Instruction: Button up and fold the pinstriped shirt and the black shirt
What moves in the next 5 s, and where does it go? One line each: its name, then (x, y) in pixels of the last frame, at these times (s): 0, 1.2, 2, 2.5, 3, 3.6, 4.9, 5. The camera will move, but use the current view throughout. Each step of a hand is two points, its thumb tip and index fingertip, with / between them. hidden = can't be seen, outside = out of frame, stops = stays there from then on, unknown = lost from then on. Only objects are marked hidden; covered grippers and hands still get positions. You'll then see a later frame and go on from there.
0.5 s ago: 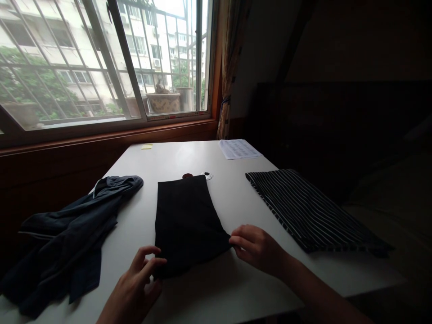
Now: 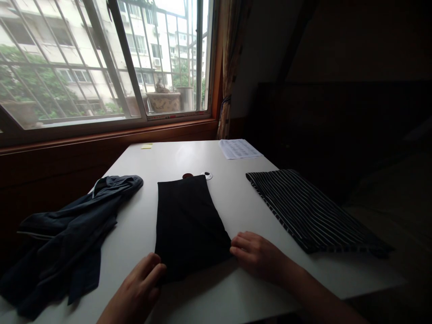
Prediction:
left hand: (152, 281)/(166, 276) (195, 293)/(208, 249) (201, 222)/(203, 205) (202, 226)/(205, 207) (211, 240)/(218, 218) (202, 217)/(206, 204) (163, 195)/(163, 183) (164, 194)/(164, 183)
right hand: (239, 252)/(233, 256) (215, 207)/(212, 194) (208, 192)/(208, 182) (208, 190)/(207, 183) (203, 175)/(206, 169) (207, 173)/(203, 170) (210, 186)/(209, 178) (212, 186)/(210, 178)

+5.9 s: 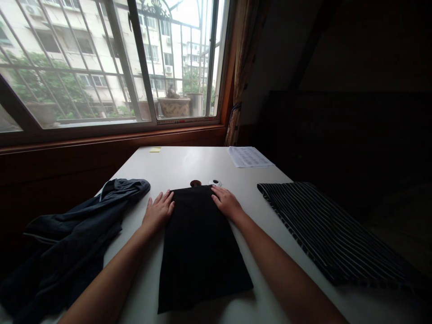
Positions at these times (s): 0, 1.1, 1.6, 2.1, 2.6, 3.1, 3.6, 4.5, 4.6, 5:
left hand: (173, 204)/(175, 193) (172, 204)/(172, 193) (172, 202)/(170, 191) (172, 203)/(173, 192) (172, 203)/(172, 192) (166, 192)/(169, 189) (170, 190)/(171, 189) (164, 189)/(167, 189) (163, 188)/(167, 186) (184, 194)/(187, 186)
right hand: (213, 196)/(210, 188) (217, 194)/(214, 188) (219, 191)/(216, 186) (213, 184)/(215, 185) (214, 182)/(216, 185) (215, 184)/(213, 184) (216, 186)/(212, 184) (218, 183)/(215, 184) stops

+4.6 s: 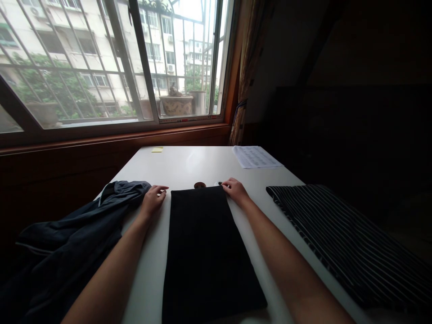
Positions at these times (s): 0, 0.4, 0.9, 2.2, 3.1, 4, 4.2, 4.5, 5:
black shirt: (207, 247) (207, 248) (206, 247) (206, 247) (206, 249) (206, 249) (205, 249) (206, 248) (219, 255)
left hand: (165, 191)/(170, 189) (188, 198)/(191, 189) (193, 204)/(191, 192) (189, 203)/(188, 192) (178, 258)/(189, 244) (180, 263)/(190, 259) (180, 269)/(192, 264) (178, 261)/(186, 249) (181, 256)/(172, 234)
right hand: (224, 186)/(220, 186) (224, 183)/(222, 184) (214, 185)/(209, 182) (219, 201)/(220, 189) (235, 259)/(230, 230) (237, 248)/(231, 227) (237, 252)/(231, 229) (234, 246)/(233, 223) (257, 263)/(254, 228)

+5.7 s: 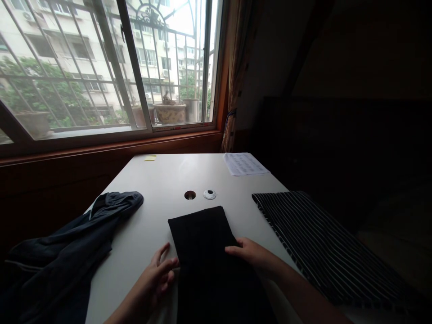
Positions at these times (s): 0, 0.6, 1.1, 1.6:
black shirt: (211, 264) (231, 272) (317, 252) (322, 230)
left hand: (179, 256)/(170, 244) (216, 270)/(202, 232) (291, 239)/(265, 203) (290, 212)/(268, 198)
right hand: (226, 249)/(223, 249) (252, 258)/(239, 242) (331, 220)/(320, 212) unknown

